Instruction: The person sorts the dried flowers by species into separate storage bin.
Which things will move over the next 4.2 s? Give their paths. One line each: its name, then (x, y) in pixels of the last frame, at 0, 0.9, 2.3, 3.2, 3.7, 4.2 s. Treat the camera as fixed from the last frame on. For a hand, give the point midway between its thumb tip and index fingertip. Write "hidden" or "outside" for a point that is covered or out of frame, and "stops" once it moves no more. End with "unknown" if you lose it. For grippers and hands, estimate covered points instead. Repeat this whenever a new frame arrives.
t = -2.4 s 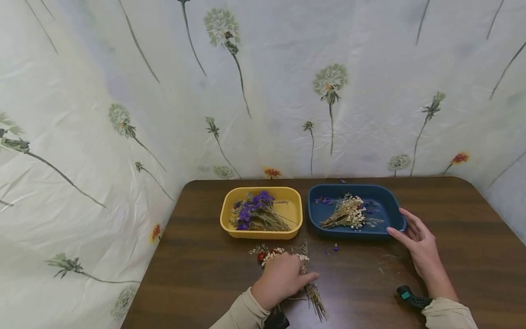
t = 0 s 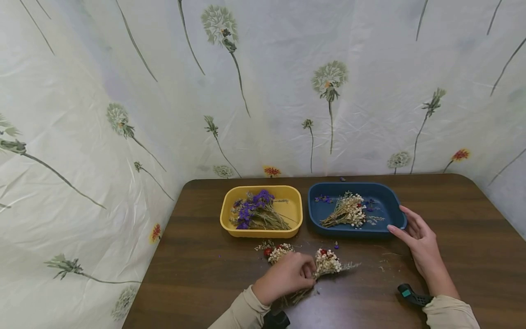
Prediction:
small bunch of white dried flowers with pink-red buds: (320, 270) (319, 251) (317, 227) (332, 200) (339, 196) (344, 203)
left hand: (322, 274) (324, 259) (321, 235) (334, 206) (339, 201) (345, 206)

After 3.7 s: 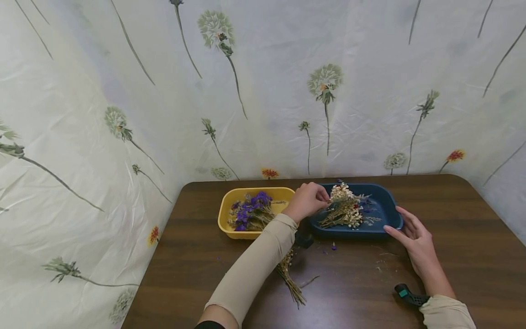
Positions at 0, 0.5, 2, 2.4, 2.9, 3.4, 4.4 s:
bunch of white dried flowers with red blooms: (284, 267) (284, 267) (284, 267) (284, 267) (284, 267) (277, 256) (307, 272)
left hand: (336, 202) (342, 207) (342, 209) (324, 207) (316, 247) (310, 277) (309, 280)

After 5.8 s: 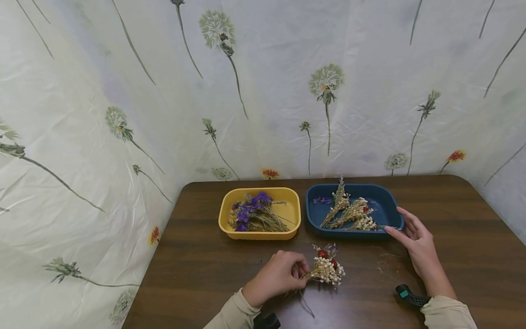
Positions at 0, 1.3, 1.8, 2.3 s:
bunch of white dried flowers with red blooms: (319, 271) (341, 215) (347, 210) (349, 212)
left hand: (315, 273) (336, 218) (345, 208) (348, 214)

